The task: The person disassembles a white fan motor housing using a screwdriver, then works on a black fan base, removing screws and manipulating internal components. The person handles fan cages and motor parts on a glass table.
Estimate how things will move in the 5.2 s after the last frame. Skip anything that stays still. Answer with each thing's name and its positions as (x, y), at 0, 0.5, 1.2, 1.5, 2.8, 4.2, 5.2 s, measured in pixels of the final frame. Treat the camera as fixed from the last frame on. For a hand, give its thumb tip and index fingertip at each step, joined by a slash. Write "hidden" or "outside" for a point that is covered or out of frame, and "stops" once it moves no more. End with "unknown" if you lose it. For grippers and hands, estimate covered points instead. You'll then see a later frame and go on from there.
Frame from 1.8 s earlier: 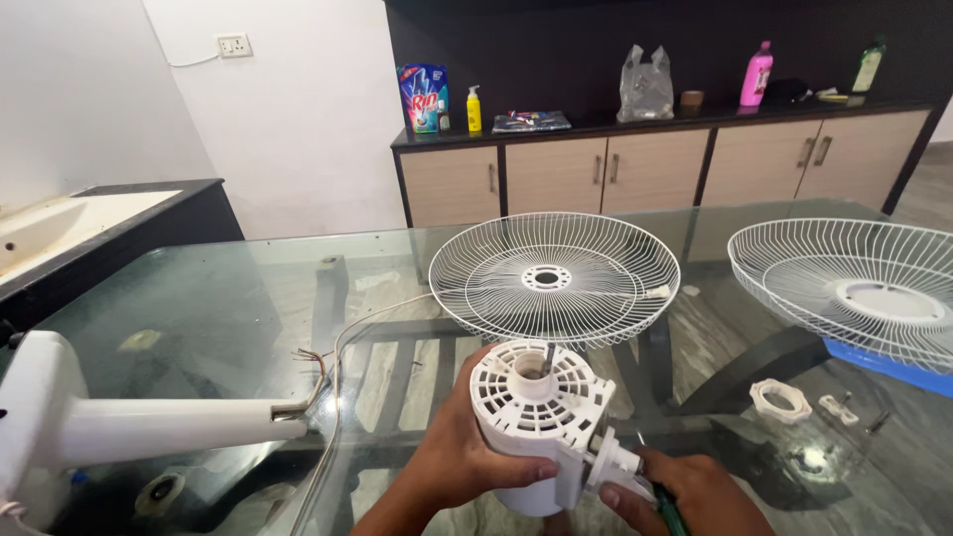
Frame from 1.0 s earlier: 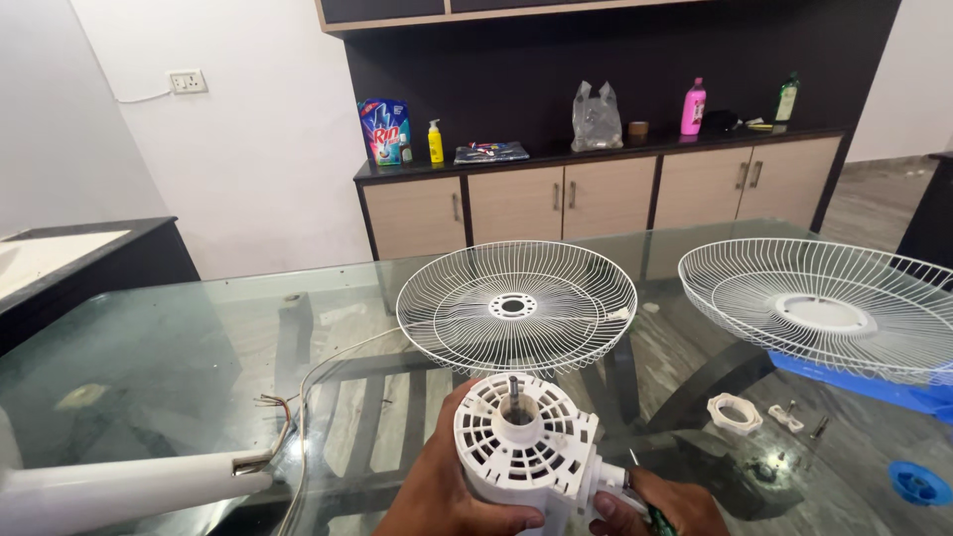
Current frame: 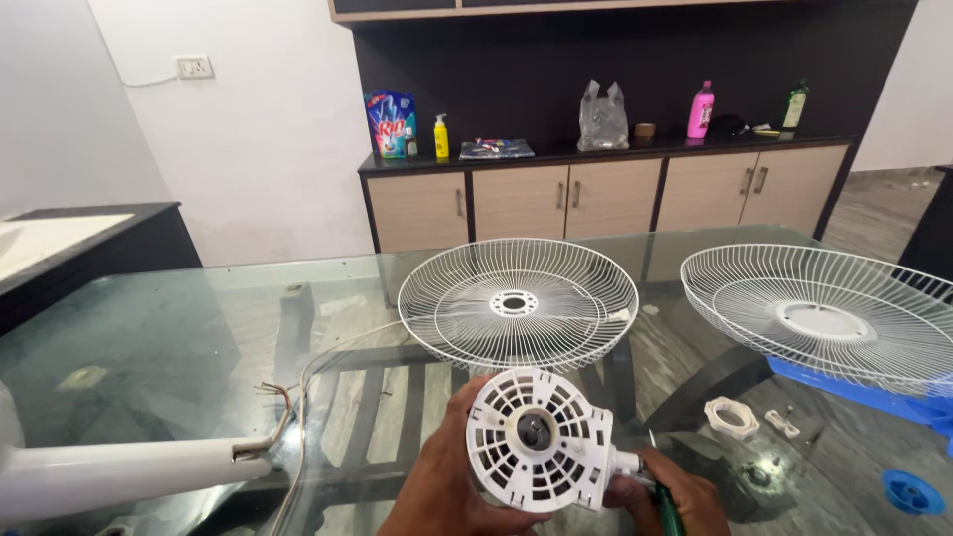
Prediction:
white fan motor housing: (536, 444) (530, 433) (509, 448) (508, 445) (510, 450) (510, 418) (541, 400)
green-handled screwdriver: (664, 499) (653, 496) (665, 499) (671, 492) (671, 493) outside (623, 461)
left hand: (545, 516)/(503, 378) (540, 508)/(474, 361) (509, 489)/(465, 364) (506, 490)/(468, 368) (510, 498)/(472, 373) (462, 432)/(438, 373) (522, 502)/(496, 485)
right hand: (609, 474)/(617, 457) (606, 466)/(599, 451) (604, 478)/(605, 451) (608, 481)/(608, 459) (612, 487)/(616, 468) outside (579, 435)/(574, 406)

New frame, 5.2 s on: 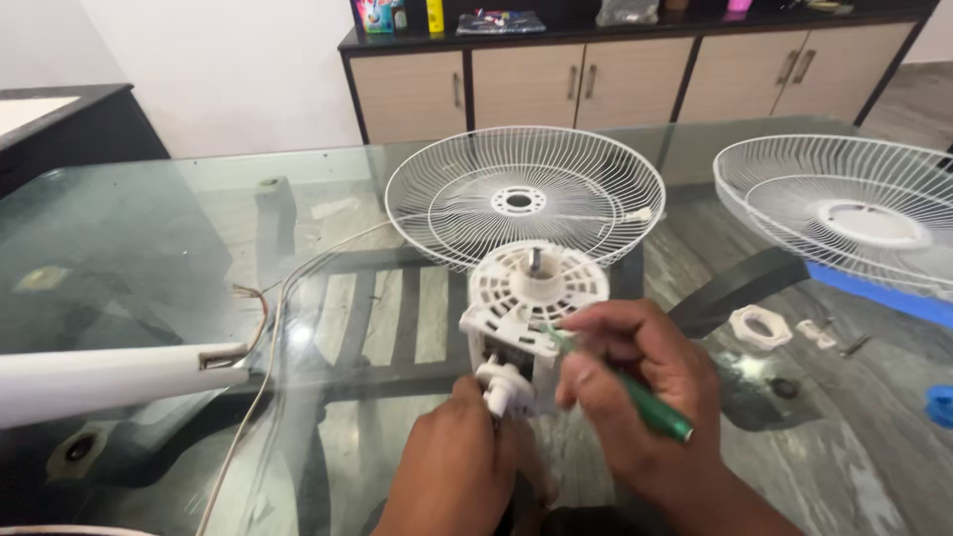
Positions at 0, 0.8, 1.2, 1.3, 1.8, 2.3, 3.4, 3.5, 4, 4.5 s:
white fan motor housing: (536, 316) (541, 322) (545, 327) (544, 324) (549, 330) (544, 322) (547, 284) (546, 283) (542, 305) (541, 323)
green-handled screwdriver: (633, 392) (612, 371) (607, 372) (602, 371) (589, 385) (553, 401) (461, 365) (472, 361) (522, 378) (566, 395)
left hand: (511, 423)/(483, 404) (529, 402)/(492, 433) (541, 416)/(504, 446) (543, 415)/(507, 443) (542, 422)/(510, 443) (543, 418)/(504, 438) (531, 423)/(505, 439) (529, 417)/(508, 431) (530, 415)/(508, 447) (527, 419)/(505, 443)
right hand: (582, 360)/(577, 327) (587, 380)/(610, 329) (579, 392)/(630, 310) (579, 390)/(627, 307) (570, 401)/(640, 289) (538, 422)/(576, 337) (448, 407)/(412, 329) (458, 404)/(428, 322) (502, 410)/(506, 340) (538, 412)/(575, 364)

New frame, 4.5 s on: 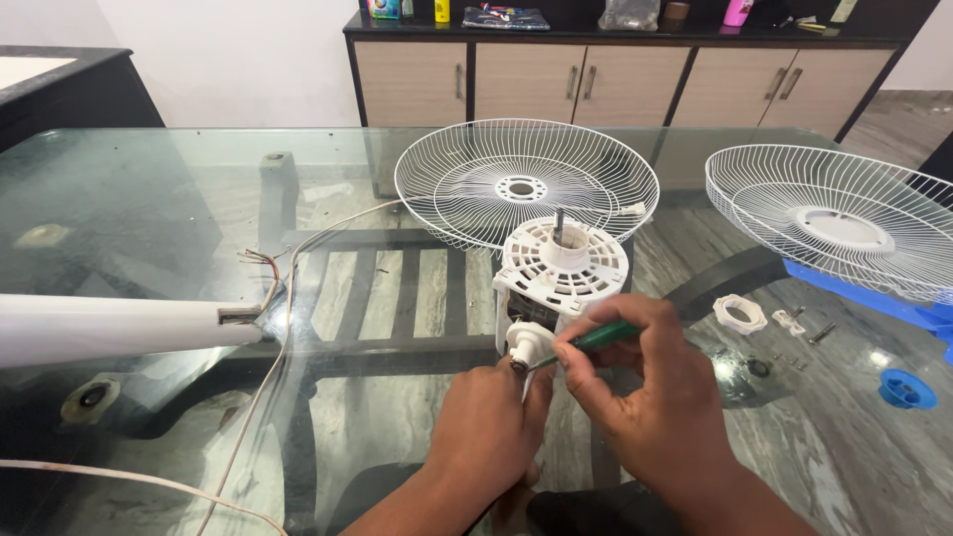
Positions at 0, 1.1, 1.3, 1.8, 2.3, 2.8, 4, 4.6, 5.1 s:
green-handled screwdriver: (593, 339) (601, 356) (604, 359) (606, 368) (610, 387) (593, 368) (599, 391) (652, 389) (626, 385)
left hand: (546, 372)/(522, 396) (547, 372)/(523, 393) (547, 371)/(521, 394) (545, 374)/(521, 396) (546, 373)/(519, 394) (548, 374)/(516, 389) (536, 375)/(518, 390) (552, 382)/(515, 377) (537, 367)/(511, 381)
right hand: (565, 355)/(603, 311) (583, 367)/(621, 322) (578, 367)/(619, 318) (583, 376)/(624, 336) (582, 387)/(616, 369) (569, 375)/(604, 350) (580, 389)/(610, 388) (630, 383)/(675, 359) (646, 366)/(639, 345)

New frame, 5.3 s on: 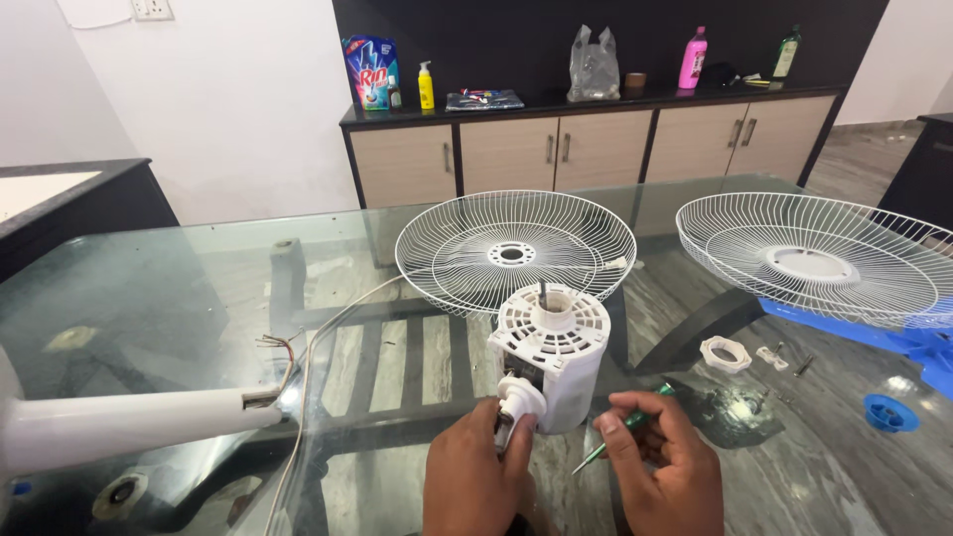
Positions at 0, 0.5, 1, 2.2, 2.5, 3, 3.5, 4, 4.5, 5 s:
white fan motor housing: (548, 354) (550, 351) (549, 355) (545, 357) (531, 373) (532, 367) (539, 364) (530, 369) stops
green-handled screwdriver: (625, 426) (618, 425) (617, 426) (602, 302) (598, 326) (613, 299) (615, 299) (612, 307) (614, 312) (617, 317)
left hand: (531, 419)/(505, 424) (492, 391)/(526, 414) (531, 419)/(477, 364) (532, 419)/(513, 410) (522, 419)/(505, 418) (462, 397)/(481, 437) (465, 387)/(509, 479) (519, 408)/(495, 452) (479, 383)/(508, 441) (471, 384)/(526, 426)
right hand: (607, 419)/(615, 401) (603, 415)/(609, 400) (600, 421)/(606, 404) (583, 353)/(578, 331) (613, 339)/(578, 346) (637, 318)/(572, 302) (589, 332)/(588, 292) (584, 340)/(590, 300) (585, 347)/(594, 304) (593, 348)/(595, 309)

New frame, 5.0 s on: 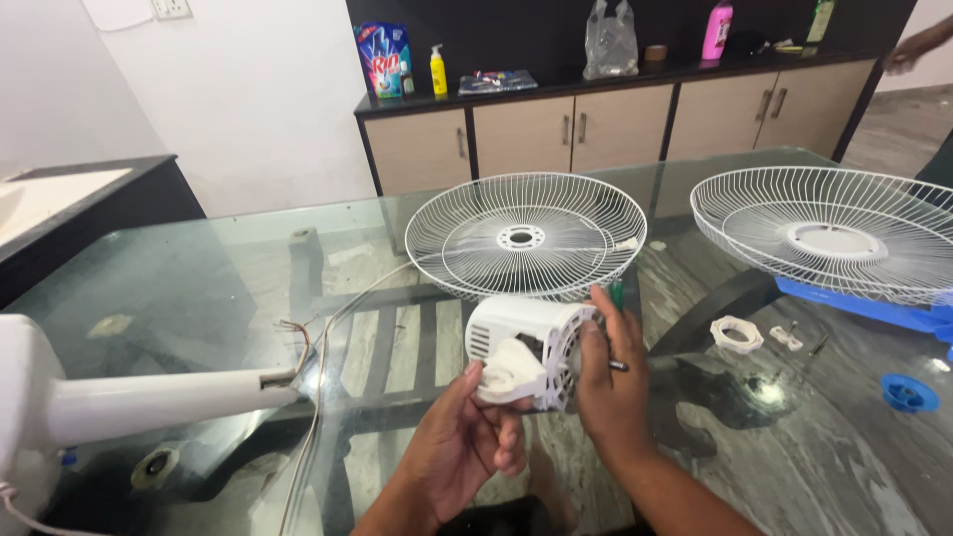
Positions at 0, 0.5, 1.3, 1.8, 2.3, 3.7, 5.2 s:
white fan motor housing: (529, 350) (527, 347) (517, 358) (525, 385) (540, 379) (506, 345) (512, 347)
green-handled screwdriver: (616, 298) (610, 292) (593, 301) (563, 314) (572, 290) hidden (586, 303)
left hand: (469, 366)/(523, 407) (451, 358)/(503, 407) (534, 424)/(478, 328) (533, 453)/(498, 331) (533, 435)/(500, 336) (459, 352)/(463, 322) (458, 362)/(473, 350)
right hand: (592, 330)/(594, 291) (591, 325)/(589, 287) (577, 344)/(572, 296) (574, 361)/(541, 322) (546, 347)/(547, 299) (568, 318)/(538, 319) (580, 306)/(554, 315)

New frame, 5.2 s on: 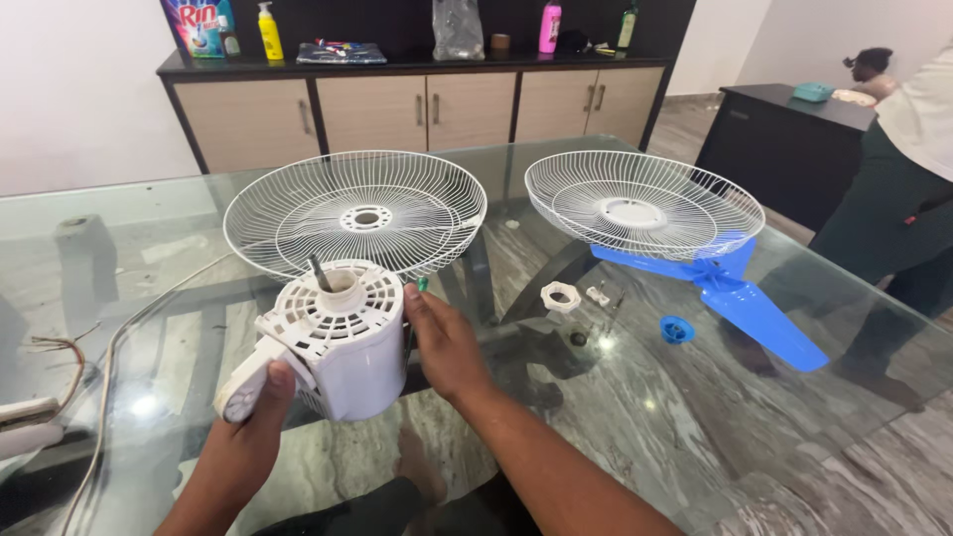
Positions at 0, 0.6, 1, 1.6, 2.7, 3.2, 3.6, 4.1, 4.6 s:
white fan motor housing: (345, 339) (355, 336) (354, 337) (350, 340) (267, 391) (238, 387) (280, 372) (436, 379) (543, 412)
green-handled screwdriver: (421, 284) (469, 269) (455, 296) hidden hidden (368, 362) (369, 365) (535, 354) (648, 440)
left hand: (278, 365)/(304, 348) (283, 420)/(273, 315) (327, 418)/(286, 325) (329, 404)/(324, 394) (183, 361)/(254, 335) (146, 364)/(217, 331) (191, 365)/(262, 345) (374, 378)/(413, 368) (406, 442)/(436, 395)
right hand: (413, 288)/(391, 300) (437, 277)/(456, 257) (432, 279)/(443, 287) (409, 309)/(404, 316) (451, 247)/(412, 235) (307, 359)/(346, 359) (309, 367)/(358, 387) (484, 338)/(507, 383) (596, 438)/(623, 465)

